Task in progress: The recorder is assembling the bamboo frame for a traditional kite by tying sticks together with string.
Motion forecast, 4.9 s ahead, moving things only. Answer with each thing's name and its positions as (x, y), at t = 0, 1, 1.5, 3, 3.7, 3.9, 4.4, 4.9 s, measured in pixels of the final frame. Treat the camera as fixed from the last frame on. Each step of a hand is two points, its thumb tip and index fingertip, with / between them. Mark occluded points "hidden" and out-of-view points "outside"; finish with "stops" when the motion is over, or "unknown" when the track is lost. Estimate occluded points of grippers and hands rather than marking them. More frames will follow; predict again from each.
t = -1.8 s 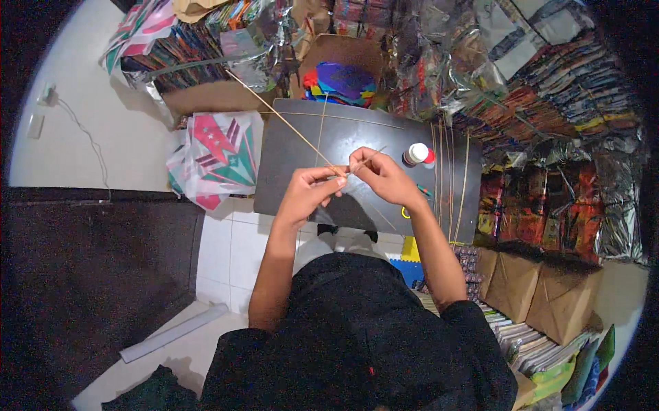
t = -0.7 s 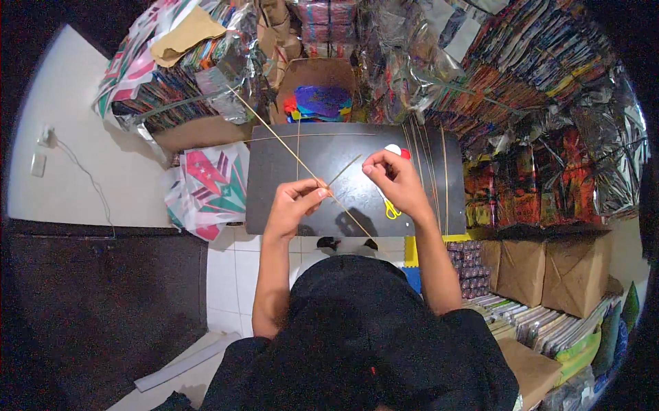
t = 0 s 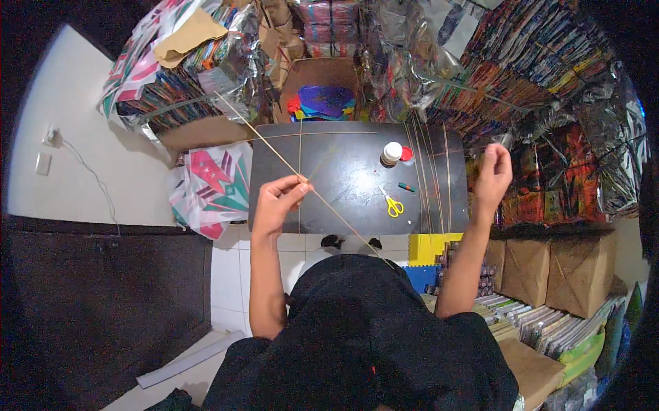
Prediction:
crossed bamboo sticks (kite frame): (308, 184) (339, 182) (344, 190) (355, 176) (337, 170) (359, 190) (352, 200) (345, 197)
left hand: (307, 185)/(310, 187) (336, 185)/(338, 186) (342, 195)/(344, 195) (353, 180)/(356, 178) (338, 173)/(341, 170) (357, 194)/(359, 192) (349, 203)/(353, 200) (344, 199)/(347, 197)
right hand: (491, 149)/(487, 149) (442, 181)/(441, 168) (362, 196)/(361, 190) (389, 191)/(390, 186) (386, 195)/(387, 188) (386, 168)/(387, 164) (410, 143)/(411, 140) (411, 149)/(411, 145)

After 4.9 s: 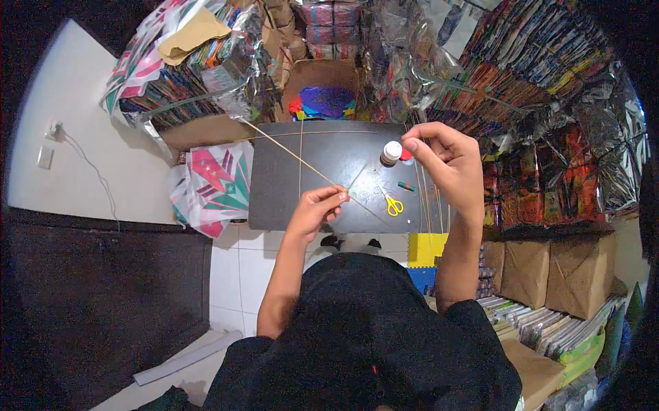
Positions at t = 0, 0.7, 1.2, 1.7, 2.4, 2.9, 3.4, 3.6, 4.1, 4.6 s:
crossed bamboo sticks (kite frame): (345, 193) (351, 183) (362, 188) (360, 196) (286, 175) (235, 161) (337, 172) (333, 174) (347, 190) (346, 204)
left hand: (344, 195)/(346, 194) (349, 186)/(352, 186) (361, 191)/(364, 190) (359, 200)/(361, 198) (283, 180)/(285, 172) (233, 167)/(235, 161) (334, 177)/(338, 172) (333, 178)/(335, 174) (344, 195)/(345, 192) (346, 210)/(346, 205)
right hand: (410, 143)/(410, 140) (404, 159)/(404, 153) (392, 158)/(391, 152) (407, 135)/(406, 131) (430, 177)/(429, 177) (422, 233)/(422, 231) (354, 205)/(349, 180) (353, 208)/(341, 200) (350, 218)/(340, 218) (392, 190)/(379, 192)

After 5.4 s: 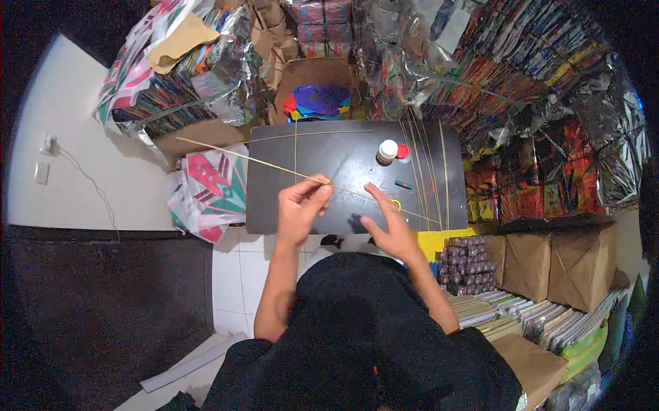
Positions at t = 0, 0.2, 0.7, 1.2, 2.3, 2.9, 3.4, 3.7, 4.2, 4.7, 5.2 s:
crossed bamboo sticks (kite frame): (327, 184) (340, 184) (340, 182) (345, 185) (315, 175) (335, 189) (333, 207) (284, 203) (320, 190) (341, 188) (330, 206)
left hand: (327, 189)/(329, 183) (339, 189)/(340, 183) (338, 186)/(343, 184) (347, 194)/(348, 189) (313, 180)/(316, 173) (333, 194)/(336, 188) (331, 213)/(333, 206) (286, 207)/(288, 200) (313, 196)/(315, 186) (338, 193)/(341, 187) (327, 210)/(331, 207)
right hand: (366, 220)/(370, 194) (353, 214)/(345, 197) (351, 216)/(344, 219) (352, 196)/(341, 206) (366, 217)/(366, 189) (348, 221)/(337, 221) (387, 191)/(364, 188) (429, 200)/(422, 201) (361, 221)/(358, 191) (351, 222)/(340, 222) (405, 189)/(389, 193)

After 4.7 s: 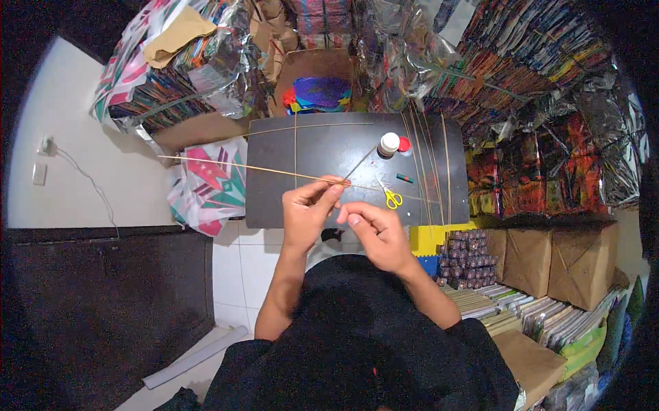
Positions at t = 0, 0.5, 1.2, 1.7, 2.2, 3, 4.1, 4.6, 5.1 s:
crossed bamboo sticks (kite frame): (342, 183) (330, 201) (334, 179) (342, 188) (303, 190) (241, 158) (329, 198) (231, 166) (325, 168)
left hand: (339, 188)/(342, 182) (327, 205)/(332, 202) (328, 184)/(331, 176) (338, 193)/(342, 186) (305, 196)/(308, 188) (238, 166)/(242, 159) (327, 206)/(328, 203) (227, 174)/(229, 164) (320, 172)/(323, 163)
right hand: (352, 217)/(341, 218) (408, 185)/(391, 188) (366, 210)/(364, 182) (357, 208)/(345, 208) (431, 186)/(423, 192) (417, 213)/(417, 204) (390, 183)/(381, 190) (428, 205)/(426, 208) (358, 203)/(355, 171)

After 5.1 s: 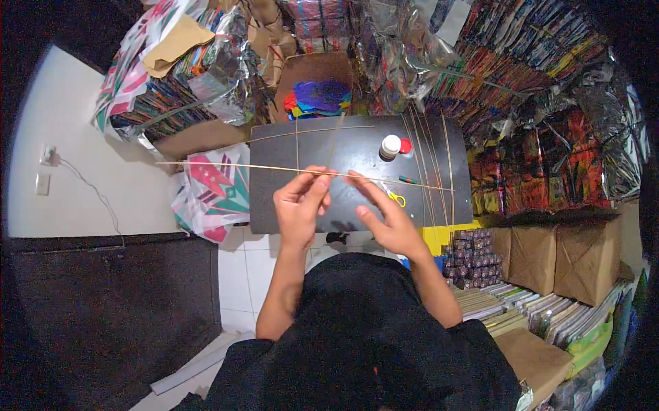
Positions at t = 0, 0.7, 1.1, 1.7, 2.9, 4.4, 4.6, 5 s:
crossed bamboo sticks (kite frame): (327, 174) (330, 196) (301, 197) (327, 178) (340, 217) (343, 189) (356, 202) (296, 189)
left hand: (322, 178)/(325, 169) (328, 200)/(330, 196) (296, 198)/(301, 193) (322, 182)/(324, 171) (334, 219)/(340, 217) (336, 191)/(341, 185) (351, 207)/(356, 202) (293, 194)/(297, 186)
right hand: (360, 207)/(357, 176) (381, 198)/(370, 200) (423, 189)/(416, 190) (369, 212)/(370, 180) (419, 188)/(410, 197) (354, 226)/(346, 229) (389, 199)/(378, 202) (442, 199)/(438, 201)

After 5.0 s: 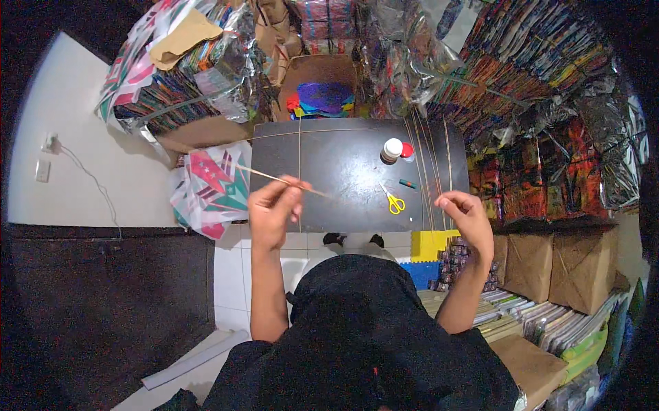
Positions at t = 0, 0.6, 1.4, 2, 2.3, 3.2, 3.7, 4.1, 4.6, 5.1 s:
crossed bamboo sticks (kite frame): (299, 186) (341, 179) (357, 216) (279, 177) (332, 184) (352, 215) (287, 182) (352, 195) (351, 194) (359, 203)
left hand: (296, 190)/(300, 183) (337, 182)/(341, 173) (353, 220)/(356, 215) (281, 183)/(281, 172) (328, 189)/(330, 178) (349, 218)/(352, 213) (286, 189)/(287, 179) (349, 201)/(351, 190) (348, 199)/(352, 191) (355, 209)/(360, 204)
right hand: (442, 203)/(438, 204) (368, 206)/(358, 185) (398, 210)/(392, 215) (442, 229)/(442, 229) (380, 220)/(382, 194) (416, 198)/(404, 203) (437, 230)/(434, 228) (375, 220)/(375, 186) (365, 227)/(357, 226) (389, 217)/(378, 217)

